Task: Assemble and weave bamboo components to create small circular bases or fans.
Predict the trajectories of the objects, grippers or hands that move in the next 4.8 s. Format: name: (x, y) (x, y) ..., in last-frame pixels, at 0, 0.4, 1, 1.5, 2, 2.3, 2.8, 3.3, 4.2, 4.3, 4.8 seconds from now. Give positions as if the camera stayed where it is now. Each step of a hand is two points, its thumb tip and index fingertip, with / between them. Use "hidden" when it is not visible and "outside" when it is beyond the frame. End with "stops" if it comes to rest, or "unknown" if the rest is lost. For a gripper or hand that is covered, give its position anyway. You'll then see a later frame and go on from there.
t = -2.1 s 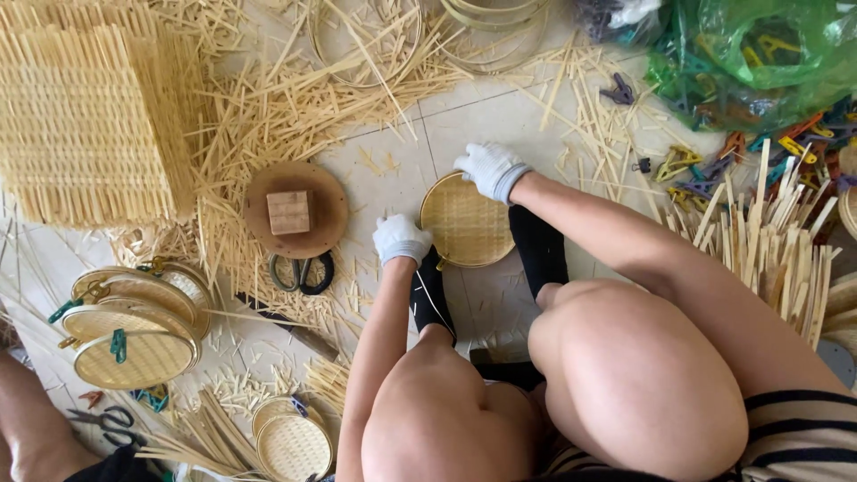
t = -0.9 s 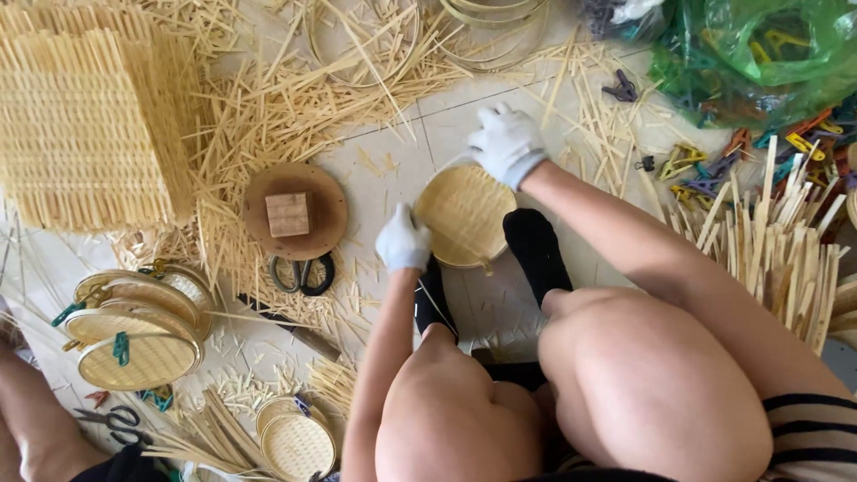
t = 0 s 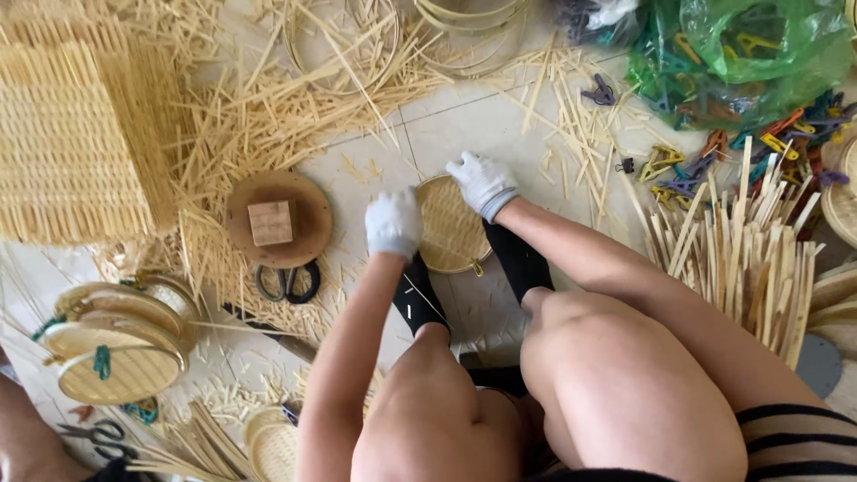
round woven bamboo tray with yellow clip: (450, 224) (448, 223) (448, 229) (449, 229) (441, 229) (451, 241) (450, 238) (449, 241) (453, 236) (452, 235) (442, 220)
left hand: (412, 206)/(409, 195) (423, 183)/(435, 171) (405, 236)/(397, 198) (405, 225)/(411, 192) (416, 193)/(427, 180) (409, 217)/(403, 214) (415, 207)/(407, 211) (411, 211)/(411, 215) (420, 202)/(413, 199) (424, 195)/(424, 191) (415, 192)/(415, 181)
right hand: (460, 177)/(456, 175) (462, 178)/(460, 160) (453, 187)/(451, 179) (455, 179)/(446, 178) (461, 185)/(468, 158) (440, 193)/(445, 192) (444, 192)/(441, 188) (450, 187)/(451, 189) (454, 185)/(452, 179) (450, 187)/(446, 181) (456, 177)/(452, 171)

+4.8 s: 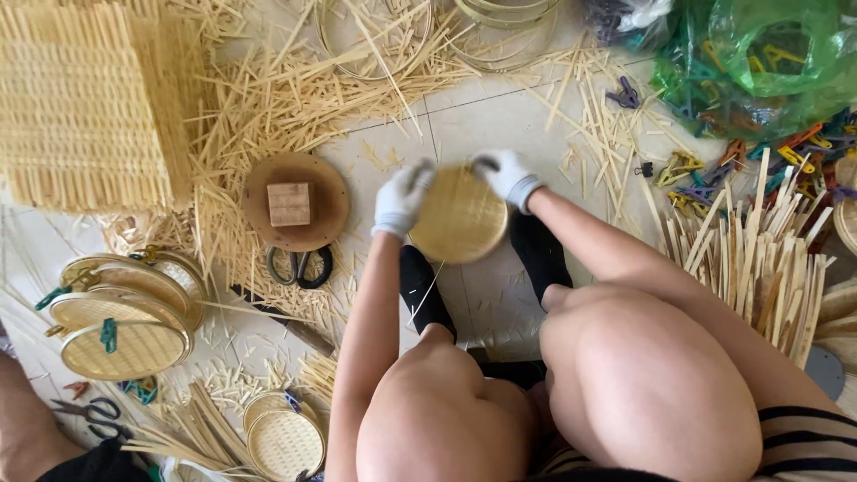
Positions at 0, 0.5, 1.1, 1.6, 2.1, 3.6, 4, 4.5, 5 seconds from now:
round woven bamboo tray with yellow clip: (457, 214) (442, 202) (456, 243) (462, 229) (470, 227) hidden hidden hidden hidden
square woven bamboo mat: (78, 110) (78, 110) (78, 110) (78, 110) (78, 110) (470, 110) (446, 161) (439, 210) (435, 205)
wooden disc with block handle: (296, 202) (296, 202) (296, 202) (296, 202) (296, 202) (296, 202) (301, 208) (374, 200) (437, 208)
left hand: (432, 184)/(432, 173) (390, 216)/(386, 194) (412, 236)/(406, 213) (404, 241)/(400, 222) (148, 223)/(133, 218) (447, 218)/(441, 195) (349, 224)/(279, 198) (390, 215)/(357, 172) (453, 227)/(433, 179)
right hand: (472, 172)/(467, 166) (521, 147)/(509, 138) (460, 182)/(452, 178) (485, 173)/(481, 168) (499, 212)/(494, 194) (677, 190)/(643, 152) (501, 196)/(488, 175) (484, 204)/(480, 193) (487, 191)/(481, 193)

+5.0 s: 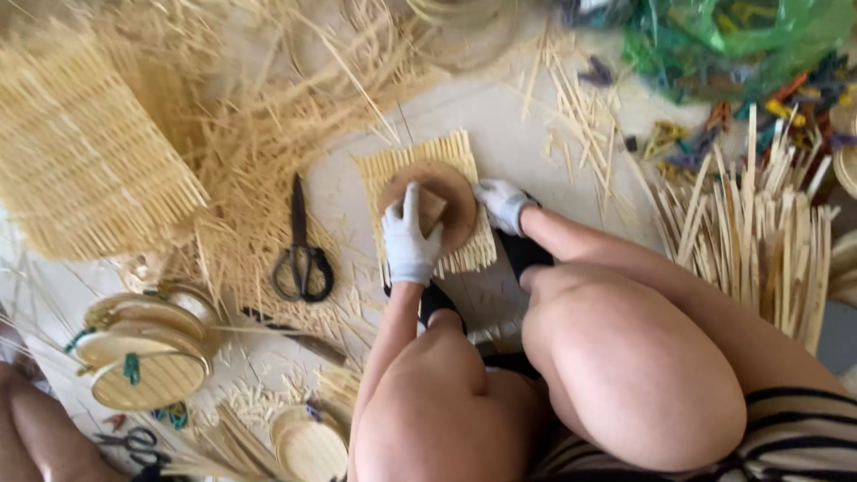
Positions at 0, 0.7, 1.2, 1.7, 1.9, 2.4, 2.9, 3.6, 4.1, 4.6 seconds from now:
square woven bamboo mat: (424, 206) (426, 206) (429, 205) (424, 211) (424, 214) (429, 212) (427, 215) (428, 220) (396, 239) (413, 217)
wooden disc with block handle: (427, 209) (429, 207) (433, 206) (439, 210) (441, 212) (442, 212) (438, 213) (444, 197) hidden hidden
thin bamboo strip: hidden hidden hidden hidden (378, 231) (314, 250) hidden hidden hidden hidden
left hand: (440, 227)/(413, 183) (441, 226)/(413, 182) (443, 228)/(410, 186) (388, 275)/(379, 272) (401, 282)/(400, 284) (357, 296)/(354, 297) (371, 300)/(368, 300) (388, 426)/(354, 433) (348, 337)/(340, 328) (413, 251)/(418, 218)
right hand: (473, 186)/(469, 188) (474, 184)/(470, 190) (457, 183)/(451, 189) (464, 199)/(453, 189) (465, 201)/(452, 190) (467, 200)/(454, 192) (464, 200)/(453, 194) (461, 194)/(448, 179) (434, 219)/(406, 234) (470, 210)/(446, 228)

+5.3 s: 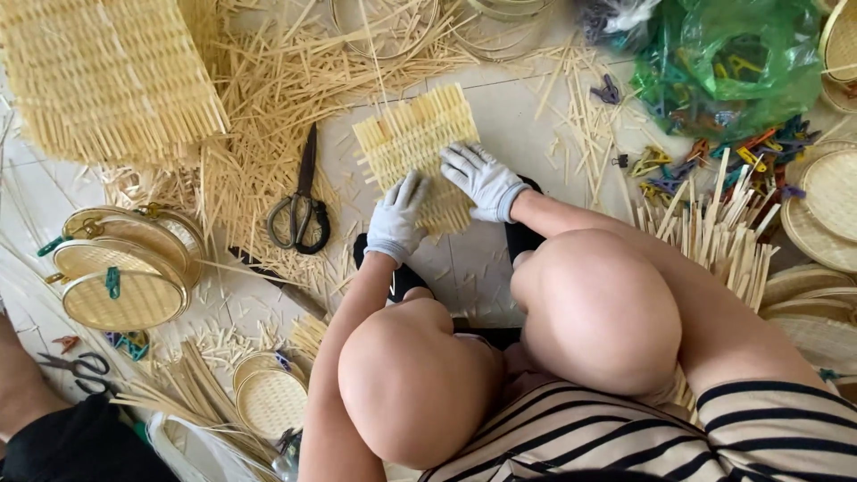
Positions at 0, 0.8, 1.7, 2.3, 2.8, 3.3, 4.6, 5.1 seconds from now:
square woven bamboo mat: (422, 161) (422, 158) (424, 163) (426, 168) (421, 170) (431, 177) (426, 160) (429, 162)
left hand: (425, 236)/(425, 179) (434, 217)/(427, 174) (449, 225)/(432, 179) (450, 230)/(435, 180) (395, 187)/(376, 174) (398, 190)/(384, 176) (407, 183)/(416, 153) (415, 185)/(416, 154)
right hand: (472, 214)/(443, 164) (461, 210)/(442, 162) (405, 159)/(390, 117) (391, 161)/(383, 113) (449, 171)/(468, 146) (462, 171)/(463, 152) (452, 155)/(464, 134) outside

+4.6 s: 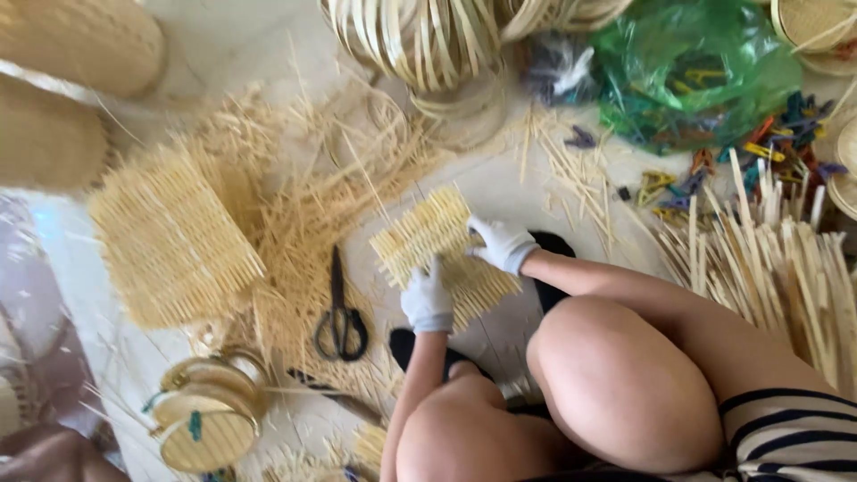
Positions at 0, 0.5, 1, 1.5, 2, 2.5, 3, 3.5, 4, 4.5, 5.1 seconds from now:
small bunch of bamboo hoops: (458, 110) (458, 110) (446, 110) (439, 90) (440, 102) (343, 87) (384, 81) (279, 70) (252, 102) (319, 124) (344, 148)
right hand: (466, 250)/(472, 228) (469, 109)/(458, 91) (472, 138)/(463, 107) (437, 135)/(436, 108) (447, 136)/(425, 113) (367, 124)/(362, 90) (386, 95)/(378, 53) (335, 118)/(314, 92) (286, 139)/(262, 131) (368, 148)/(353, 143) (364, 135)/(351, 135)

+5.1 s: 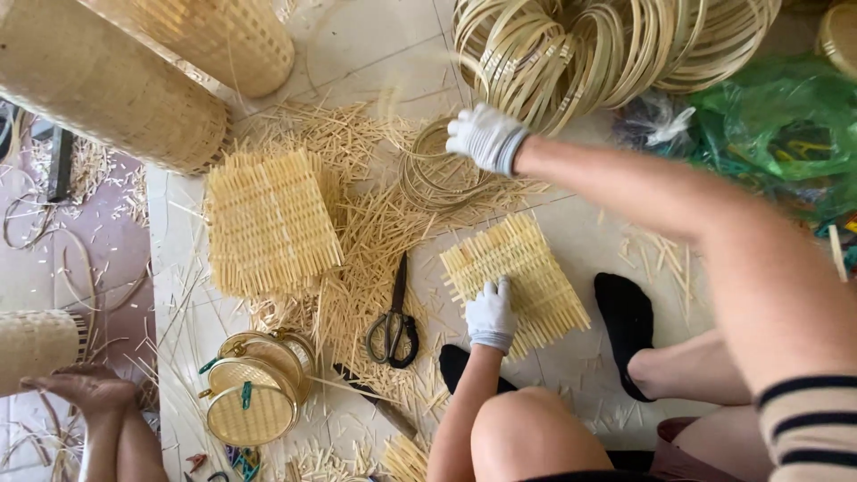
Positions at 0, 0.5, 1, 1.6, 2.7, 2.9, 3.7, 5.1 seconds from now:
single bamboo hoop: (428, 96) (482, 194) (449, 199) (429, 252) (501, 284) (502, 283) (505, 282) (514, 300)
left hand: (505, 304)/(504, 277) (472, 259)/(475, 247) (446, 273)/(447, 271) (462, 293)/(461, 285) (458, 298)/(450, 289) (459, 297)/(452, 289) (466, 299)/(453, 286) (475, 315)/(465, 296)
right hand: (481, 153)/(468, 151) (527, 240)/(514, 236) (485, 234)/(481, 226) (459, 297)/(449, 271) (533, 252)/(532, 245) (534, 253)/(531, 244) (537, 256)/(530, 246) (553, 277)/(548, 267)

